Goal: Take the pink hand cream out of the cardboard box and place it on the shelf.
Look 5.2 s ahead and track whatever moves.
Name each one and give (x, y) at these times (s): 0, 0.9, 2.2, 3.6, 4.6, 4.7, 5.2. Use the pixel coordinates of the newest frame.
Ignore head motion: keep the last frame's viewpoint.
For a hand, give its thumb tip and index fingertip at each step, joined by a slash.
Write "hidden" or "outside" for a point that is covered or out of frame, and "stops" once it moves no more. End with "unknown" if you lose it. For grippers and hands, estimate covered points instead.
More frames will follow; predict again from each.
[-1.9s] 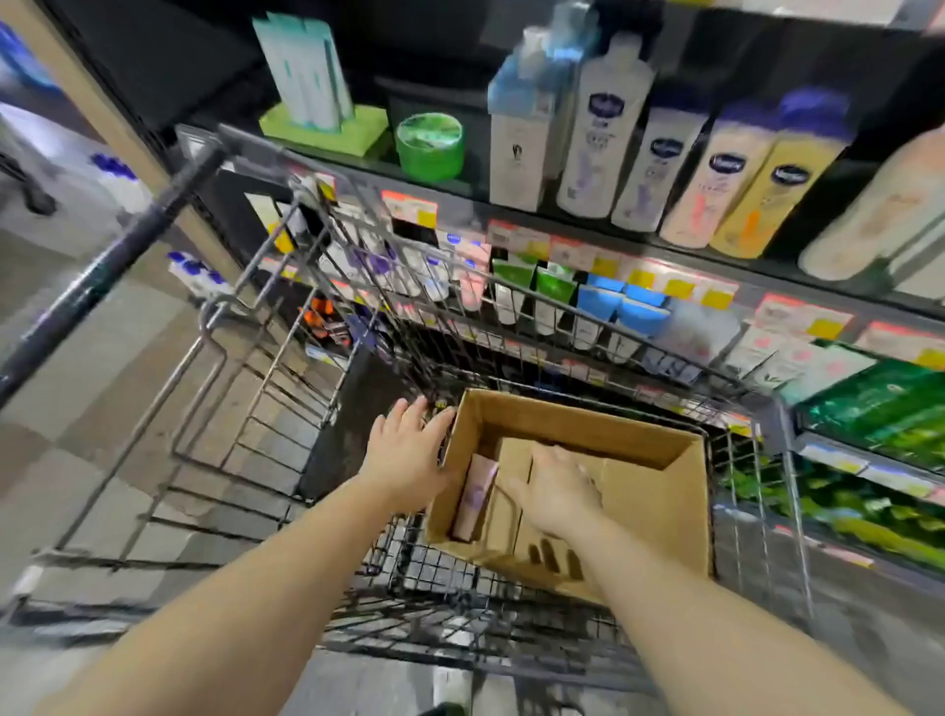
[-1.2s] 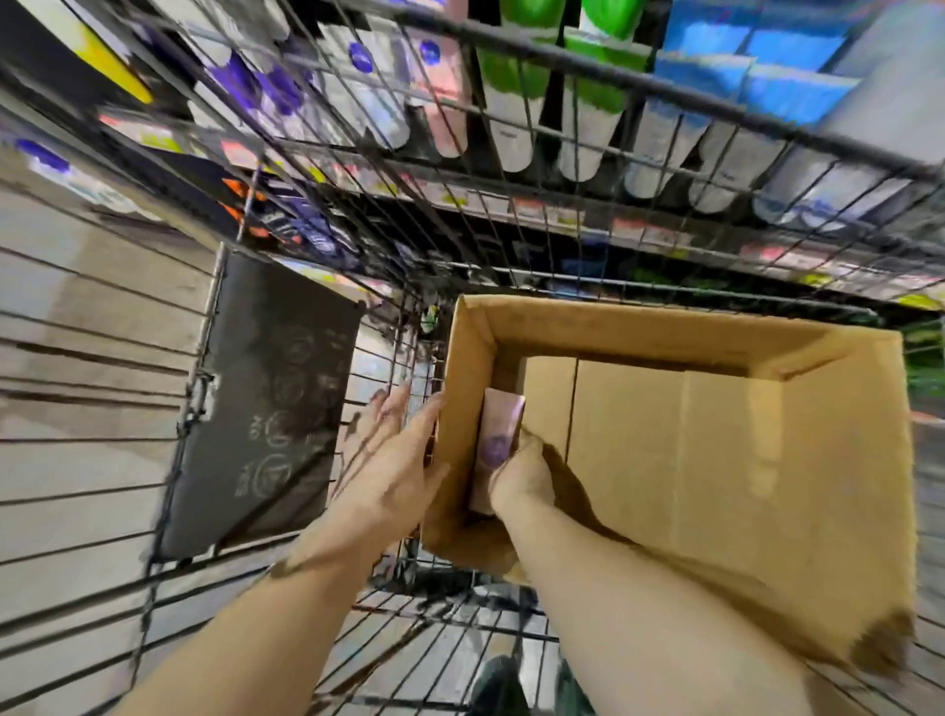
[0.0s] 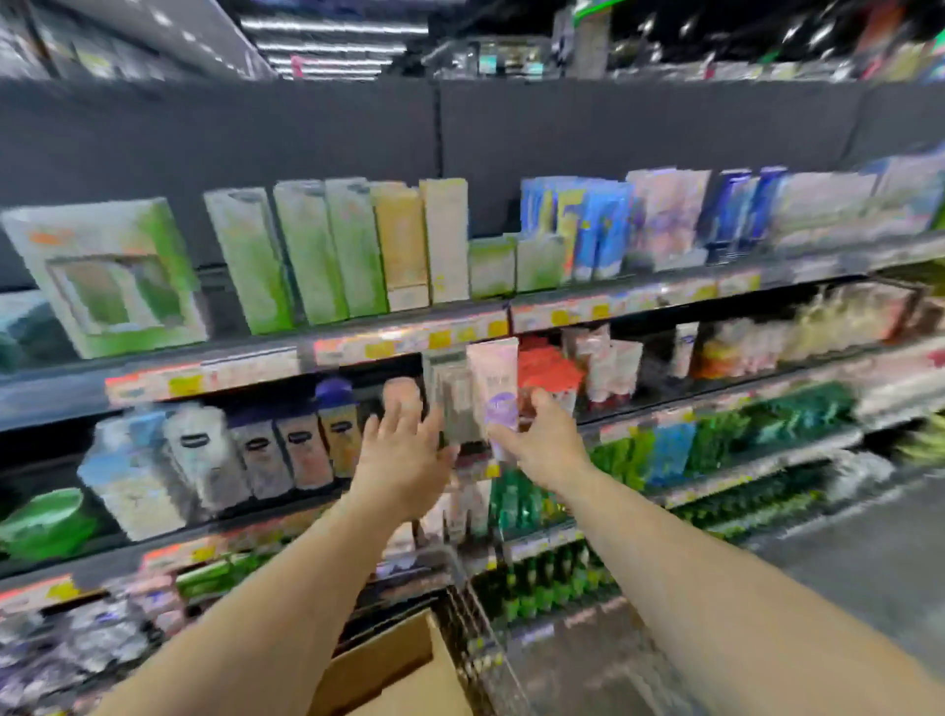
pink hand cream tube with purple label: (496, 393) (815, 238) (694, 210) (687, 214) stops
left hand: (454, 442)/(433, 398) (748, 278)/(720, 264) (689, 265)/(667, 242) (764, 242)/(735, 227) (764, 252)/(730, 239) (765, 252)/(728, 237) (855, 187)/(842, 178)
right hand: (489, 431)/(505, 417) (788, 264)/(800, 251) (686, 231)/(698, 219) (783, 240)/(774, 235) (780, 246)/(770, 241) (781, 247)/(771, 241) (886, 181)/(878, 184)

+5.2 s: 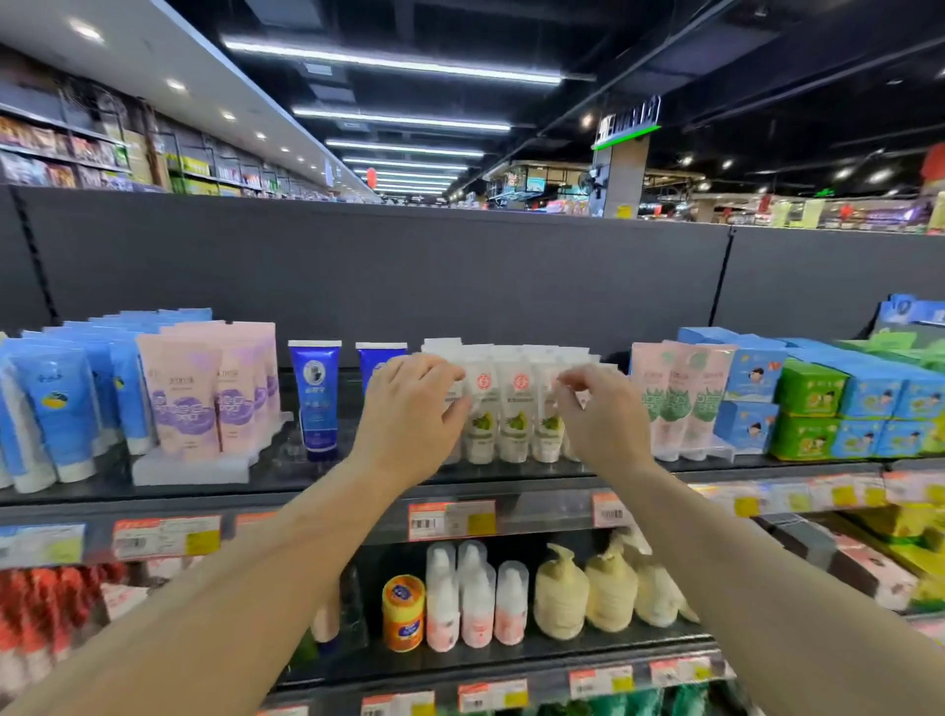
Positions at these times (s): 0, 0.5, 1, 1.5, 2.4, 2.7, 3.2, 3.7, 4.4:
left hand: (465, 395)/(460, 375) (525, 397)/(506, 344) (500, 377)/(490, 337) (485, 467)/(463, 442) (648, 432)/(629, 405) (678, 346)/(665, 306) (674, 355)/(675, 345) (677, 357)/(676, 338) (672, 342)/(671, 345)
right hand: (560, 385)/(555, 386) (576, 384)/(555, 350) (588, 396)/(575, 370) (568, 455)/(567, 451) (714, 427)/(715, 424) (732, 351)/(727, 324) (696, 349)/(673, 341) (690, 350)/(678, 327) (703, 343)/(683, 339)

